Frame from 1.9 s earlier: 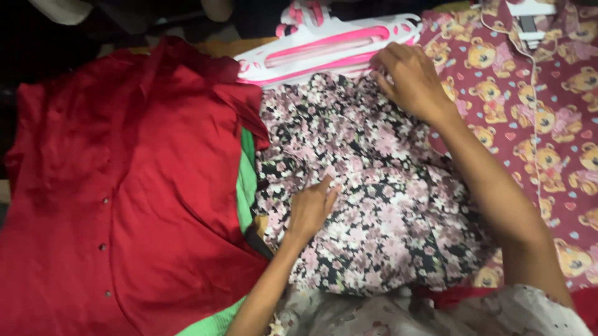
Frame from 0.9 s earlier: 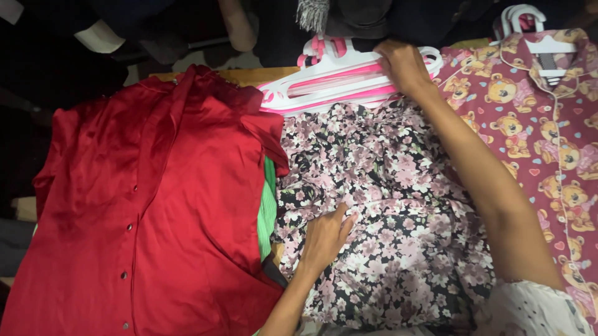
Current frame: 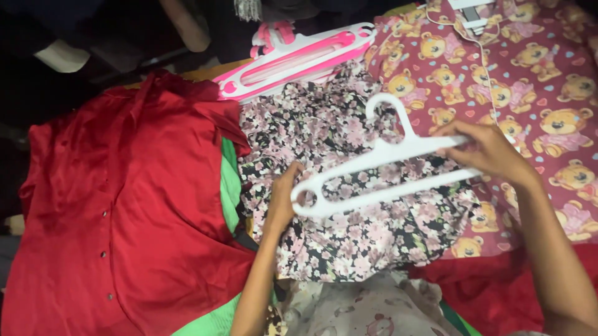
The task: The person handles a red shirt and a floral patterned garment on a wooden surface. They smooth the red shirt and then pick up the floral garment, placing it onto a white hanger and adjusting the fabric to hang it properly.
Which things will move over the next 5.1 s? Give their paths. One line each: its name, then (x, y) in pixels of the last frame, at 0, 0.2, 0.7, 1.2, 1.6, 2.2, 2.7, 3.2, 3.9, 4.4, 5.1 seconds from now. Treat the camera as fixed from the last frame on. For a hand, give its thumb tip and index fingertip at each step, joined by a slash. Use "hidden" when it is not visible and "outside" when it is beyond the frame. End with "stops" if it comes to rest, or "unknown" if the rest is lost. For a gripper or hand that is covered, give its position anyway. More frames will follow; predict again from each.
black and pink floral garment: (348, 177) (340, 176) (337, 172) (338, 170) (337, 177) (333, 171) (331, 170) (332, 176) (332, 173) (338, 176) (348, 172)
white plastic hanger: (397, 168) (412, 201) (404, 229) (386, 222) (380, 196) (371, 168) (363, 165) (363, 163) (364, 162) (383, 150) (387, 144)
left hand: (312, 184)/(310, 177) (326, 184)/(322, 162) (330, 184)/(338, 162) (341, 192)/(349, 180) (354, 238)/(366, 219) (350, 250)/(358, 226) (351, 181)/(350, 173) (342, 169)/(339, 164) (361, 195)/(360, 200) (284, 195)/(253, 186) (285, 202)/(266, 199)
right hand: (444, 153)/(433, 139) (448, 187)/(437, 171) (436, 212)/(427, 199) (405, 206)/(397, 198) (390, 186)/(378, 174) (394, 154)/(388, 121) (387, 158)/(378, 134) (391, 157)/(375, 133) (404, 155)/(382, 127) (415, 150)/(410, 115) (444, 135)/(423, 113)

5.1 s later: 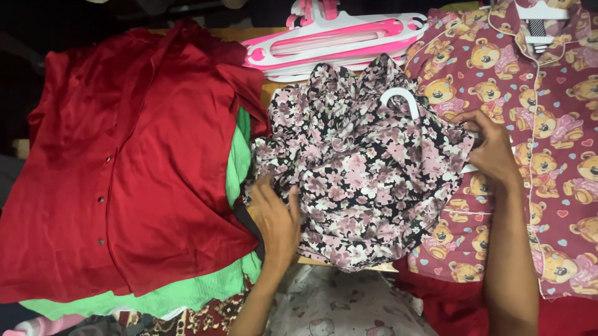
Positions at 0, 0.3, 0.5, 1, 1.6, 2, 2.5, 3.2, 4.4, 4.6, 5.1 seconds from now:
black and pink floral garment: (360, 168) (356, 168) (354, 167) (351, 168) (349, 170) (346, 172) stops
white plastic hanger: (409, 149) (407, 149) (403, 150) (400, 148) (400, 142) (395, 142) (385, 143) (378, 143) stops
left hand: (291, 188)/(272, 179) (297, 185)/(301, 197) (301, 188)/(304, 196) (321, 212)/(317, 222) (305, 237)/(296, 242) (331, 191)/(323, 183) (375, 172)/(374, 166) (403, 207)/(403, 208) (294, 153)/(302, 131) (315, 147)/(333, 139) (355, 178)/(368, 175)
right hand: (472, 154)/(457, 126) (469, 156)/(450, 127) (461, 156)/(447, 128) (439, 152)/(443, 127) (440, 151)/(442, 129) (441, 150)/(439, 124) (424, 150)/(429, 125) (434, 145)/(422, 125) (417, 147)/(426, 128) stops

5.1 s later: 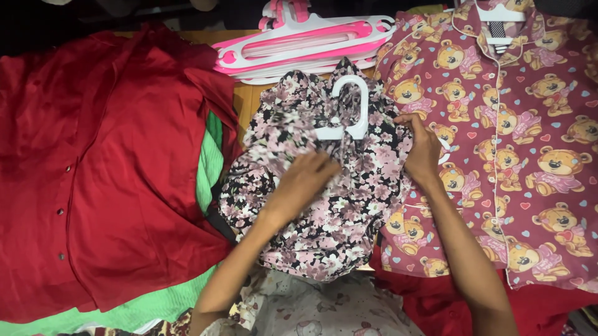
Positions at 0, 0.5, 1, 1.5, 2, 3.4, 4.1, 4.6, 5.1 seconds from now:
black and pink floral garment: (320, 175) (319, 177) (319, 175) (329, 171) (330, 168) (320, 169) (318, 173) (313, 171) (312, 173)
white plastic hanger: (354, 140) (353, 140) (349, 141) (334, 134) (320, 131) (322, 122) stops
left hand: (328, 179)/(340, 174) (303, 139)/(298, 136) (296, 149)/(293, 140) (275, 144)/(275, 135) (264, 142)/(265, 134) (266, 135)/(259, 132) (268, 141)/(268, 136) (274, 135)/(275, 128) (278, 137)/(278, 128)
right hand: (390, 145)/(397, 127) (389, 142)/(398, 125) (389, 137)/(388, 131) (427, 120)/(437, 111) (453, 118)/(456, 112) (416, 137)/(404, 125) (344, 92)/(347, 92) (323, 71)/(323, 72) (309, 104)/(311, 99)

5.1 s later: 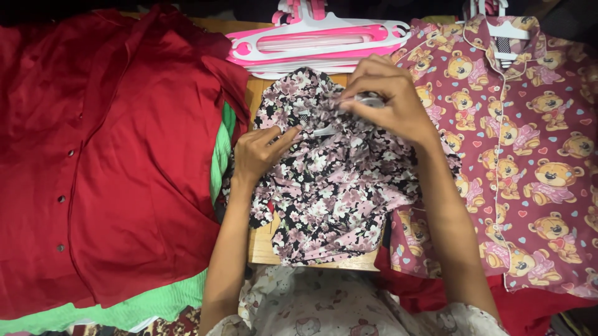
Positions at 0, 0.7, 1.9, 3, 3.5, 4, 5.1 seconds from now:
black and pink floral garment: (332, 174) (341, 167) (342, 164) (337, 166) (342, 165) (348, 165) (349, 170)
white plastic hanger: (344, 126) (342, 109) (336, 110) (348, 113) (341, 107) (330, 100) (347, 114)
left hand: (294, 135)/(297, 126) (282, 128)/(277, 114) (276, 126)/(268, 125) (284, 131)/(272, 126) (280, 126)/(270, 122) (274, 121)/(262, 119) (277, 128)/(269, 127)
right hand: (339, 104)/(340, 100) (442, 74)/(441, 74) (444, 100)/(441, 85) (439, 98)/(442, 79) (487, 98)/(477, 101) (470, 138)/(461, 147) (491, 101)/(486, 99)

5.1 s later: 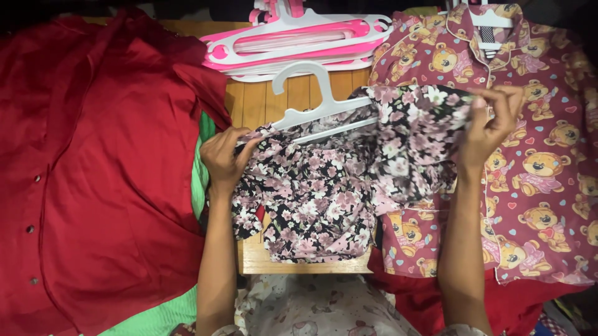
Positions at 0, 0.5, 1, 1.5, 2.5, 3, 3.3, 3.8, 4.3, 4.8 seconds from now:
black and pink floral garment: (336, 175) (333, 181) (331, 181) (331, 182) (344, 139) (322, 133) (318, 131) (356, 127) (335, 134) (337, 135)
white plastic hanger: (331, 118) (340, 127) (333, 120) (331, 125) (276, 51) (270, 54) (267, 51) (266, 49) (267, 45) (263, 50)
left hand: (260, 137)/(251, 136) (271, 143)/(270, 140) (256, 139)/(259, 118) (264, 133)/(263, 136) (215, 121)/(208, 113) (218, 124)/(210, 117) (213, 122)/(208, 119) (203, 127)/(199, 124) (209, 123)/(205, 122) (210, 122)/(206, 122)
right hand: (477, 97)/(472, 94) (399, 119)/(395, 110) (413, 110)/(412, 107) (409, 114)/(407, 110) (425, 154)/(419, 154) (386, 133)/(394, 112) (388, 120)/(421, 94) (439, 160)/(433, 141) (409, 137)/(421, 125) (424, 113)/(431, 108)

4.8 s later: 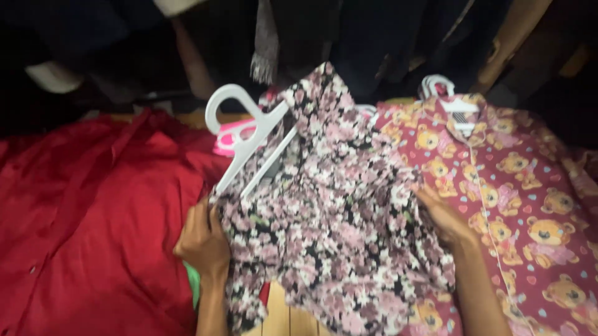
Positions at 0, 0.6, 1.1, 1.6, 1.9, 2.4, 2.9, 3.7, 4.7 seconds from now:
black and pink floral garment: (336, 210) (333, 214) (326, 214) (356, 200) (352, 203) (322, 199) (306, 192) (339, 218) (326, 232)
white plastic hanger: (265, 138) (267, 142) (265, 140) (260, 137) (259, 136) (244, 137) (247, 135) (312, 204) (319, 205)
left hand: (215, 202)/(211, 202) (217, 201)/(213, 203) (217, 201)/(212, 201) (212, 199)/(208, 200) (209, 202)/(204, 198) (203, 202)/(199, 201) (204, 203)/(202, 202) (219, 234)/(221, 229) (221, 225)/(207, 228)
right hand: (416, 186)/(422, 181) (404, 203)/(422, 183) (365, 208)/(376, 206) (434, 210)/(437, 219) (484, 214)/(482, 211) (380, 229)/(374, 181) (382, 254)/(344, 198) (411, 217)/(453, 185) (410, 219)/(441, 201)

